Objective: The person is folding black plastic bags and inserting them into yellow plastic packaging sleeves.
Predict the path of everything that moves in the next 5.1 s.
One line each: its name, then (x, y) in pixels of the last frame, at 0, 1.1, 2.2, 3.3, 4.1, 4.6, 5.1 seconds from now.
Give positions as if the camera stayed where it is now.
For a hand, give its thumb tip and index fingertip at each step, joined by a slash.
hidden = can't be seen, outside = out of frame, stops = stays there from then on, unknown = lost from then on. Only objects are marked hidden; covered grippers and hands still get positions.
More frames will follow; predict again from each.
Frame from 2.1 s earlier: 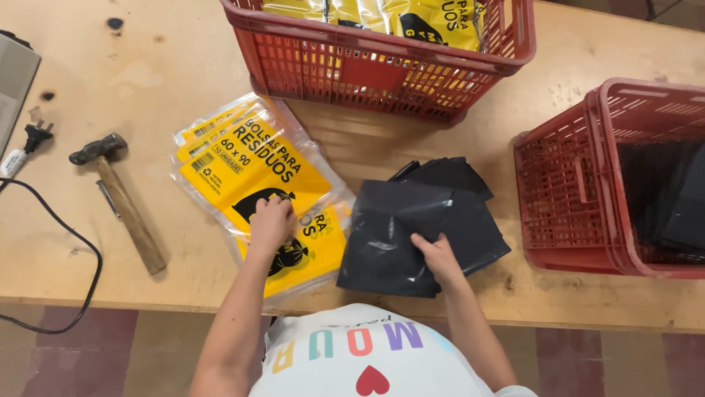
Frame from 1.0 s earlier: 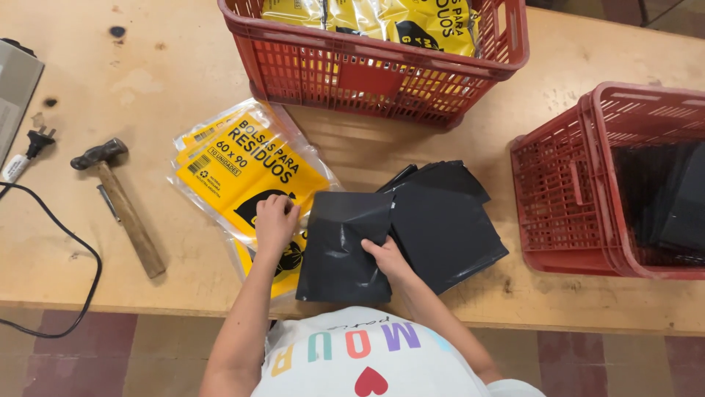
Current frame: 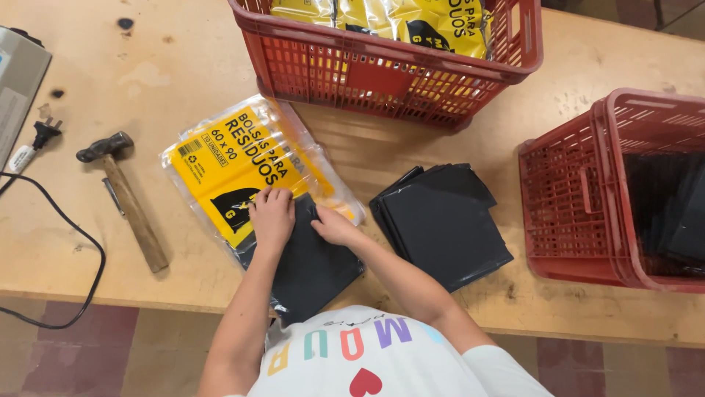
folded black plastic bag: (448, 227) (448, 227) (448, 227) (448, 227) (446, 234) (390, 248) (382, 269)
yellow printed packaging sleeve: (240, 176) (299, 189) (307, 195) outside (433, 20) stops
yellow printed packaging sleeve: hidden hidden (268, 261) (280, 239) (245, 165) (249, 175) (249, 175)
left hand: (292, 202)/(290, 197) (255, 257)/(247, 256) (219, 246)/(201, 229) (291, 286)/(301, 263) (286, 195)/(258, 170) (349, 223)/(345, 219) (350, 239)/(355, 232)
right hand: (310, 220)/(309, 212) (352, 243)/(352, 248) (337, 224)/(337, 233) outside (412, 244)/(412, 231) (354, 284)/(350, 277) (397, 249)/(401, 221)

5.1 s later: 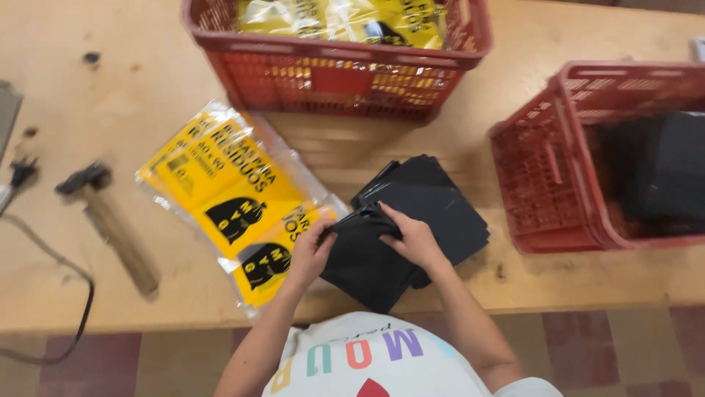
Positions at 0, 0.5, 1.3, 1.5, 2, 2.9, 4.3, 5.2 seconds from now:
folded black plastic bag: (369, 259) (371, 244) (357, 241) (358, 240) (321, 242) (338, 248) (344, 248) (307, 262)
yellow printed packaging sleeve: (220, 185) (219, 180) (223, 178) (219, 174) (239, 205) (233, 203) (229, 202) (228, 200)
left hand: (333, 233)/(337, 226) (264, 228)/(259, 226) (254, 212)/(258, 211) (252, 206)/(252, 203) (272, 228)/(272, 226) (280, 216)/(275, 227) (279, 213)/(277, 202) (281, 209)/(280, 204)
right hand: (382, 238)/(382, 211) (392, 226)/(384, 216) (388, 218)/(380, 211) (389, 219)/(382, 212) (346, 217)/(339, 206) (369, 228)/(362, 214) (369, 228)/(363, 211) (316, 239)/(303, 226)

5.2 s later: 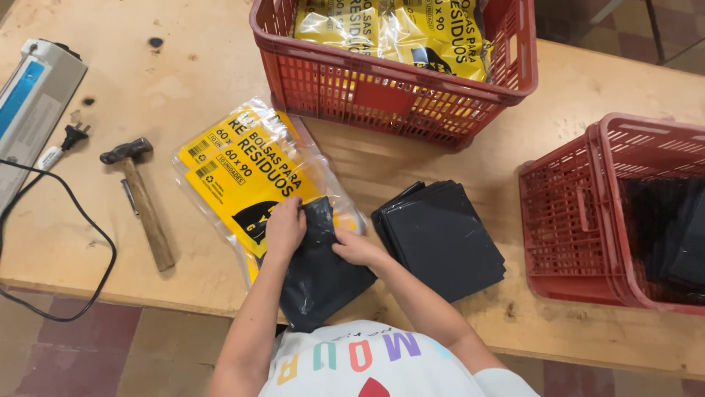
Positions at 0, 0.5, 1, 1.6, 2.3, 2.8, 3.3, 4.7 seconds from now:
folded black plastic bag: (319, 267) (321, 266) (313, 281) (319, 284) hidden hidden hidden hidden
yellow printed packaging sleeve: (256, 193) (284, 177) (285, 191) (297, 211) (304, 219) (319, 218) hidden (358, 34)
yellow printed packaging sleeve: hidden hidden hidden hidden (318, 278) (318, 278) (313, 249) (263, 194)
left hand: (302, 210)/(302, 206) (285, 231)/(286, 225) (259, 263)/(259, 254) (274, 288)/(271, 275) (255, 264)/(234, 246) (314, 243)/(319, 238) (336, 291)/(339, 263) (339, 250)/(339, 250)
right hand: (330, 246)/(320, 231) (331, 213)/(338, 215) (347, 228)/(356, 220) (365, 254)/(367, 257) (369, 220)/(370, 232) (322, 234)/(326, 224) unknown

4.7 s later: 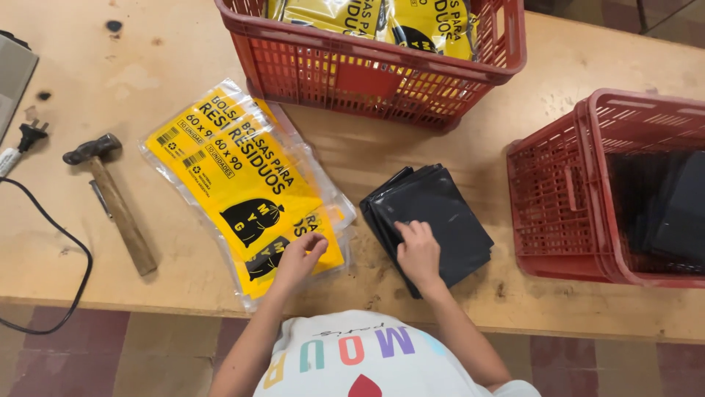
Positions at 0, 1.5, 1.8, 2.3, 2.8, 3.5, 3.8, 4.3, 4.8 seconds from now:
folded black plastic bag: (432, 226) (351, 243) (352, 232) (356, 244) (362, 237) (350, 243) (356, 245) (338, 247) (308, 262)
left hand: (328, 241)/(328, 240) (290, 227)/(275, 214) (274, 219)/(273, 218) (292, 208)/(284, 213) (287, 204)/(288, 215) (293, 210)/(287, 217) (293, 202)/(286, 211) (294, 204)/(290, 207) (291, 214)/(290, 213)
right hand: (404, 246)/(395, 229) (385, 222)/(385, 211) (389, 214)/(387, 204) (394, 226)/(390, 215) (396, 222)/(392, 212) (389, 225)/(383, 215) (386, 225)/(381, 215) (367, 229)/(362, 218) (321, 216)/(323, 203)

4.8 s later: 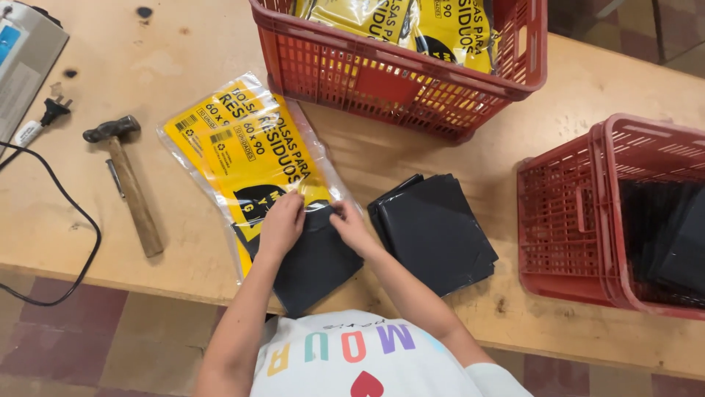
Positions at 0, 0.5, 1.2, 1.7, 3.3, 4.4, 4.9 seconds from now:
folded black plastic bag: (314, 259) (306, 272) hidden hidden hidden hidden hidden
folded black plastic bag: (438, 234) (438, 234) (438, 234) (438, 234) (438, 234) (447, 236) (345, 229)
yellow printed packaging sleeve: (262, 171) (273, 185) (316, 212) (319, 211) outside (448, 27) (448, 27)
yellow printed packaging sleeve: hidden hidden (334, 263) (334, 263) (292, 220) (294, 203) (258, 166)
left hand: (301, 210)/(301, 209) (248, 262)/(246, 257) (298, 270)/(285, 238) (331, 279)/(312, 228) (240, 244)/(241, 245) (250, 189)/(246, 192) (270, 198)/(257, 198)
right hand: (330, 215)/(333, 203) (338, 220)/(342, 226) (348, 236)/(347, 249) (360, 208)/(356, 223) outside (410, 244)/(411, 241) (323, 265)/(321, 261)

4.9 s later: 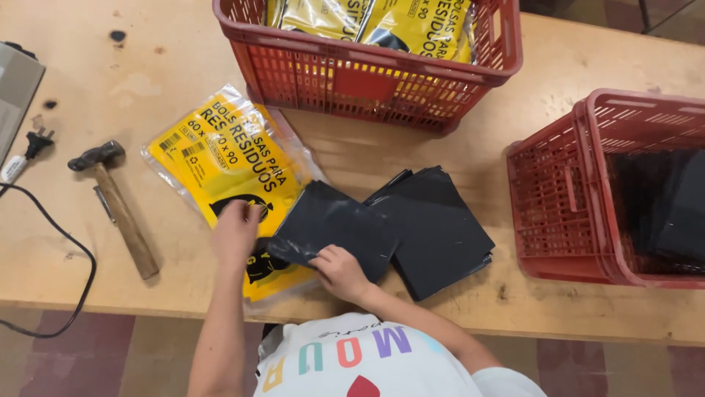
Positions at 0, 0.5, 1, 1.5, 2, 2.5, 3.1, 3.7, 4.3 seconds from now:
folded black plastic bag: (336, 232) (328, 253) (340, 250) (347, 252) (340, 245) (349, 257) (340, 257) (308, 263) (303, 269)
yellow printed packaging sleeve: (242, 176) (236, 182) (235, 178) (240, 173) (243, 173) (243, 176) (243, 176) (251, 175) (256, 180)
left hand: (257, 208)/(245, 209) (304, 226)/(300, 221) (259, 239)/(258, 229) (262, 204)/(267, 207) (276, 231)/(278, 211) (278, 223)/(276, 228) (282, 208)/(277, 217) (282, 216)/(282, 214) (245, 252)/(242, 248)
right hand: (317, 269)/(315, 265) (340, 248)/(343, 232) (370, 234)/(363, 227) (381, 232)/(378, 231) (372, 223)/(368, 221) (384, 229)/(381, 228) (375, 231)/(369, 227) (326, 234)/(322, 218) (326, 209)/(327, 213)

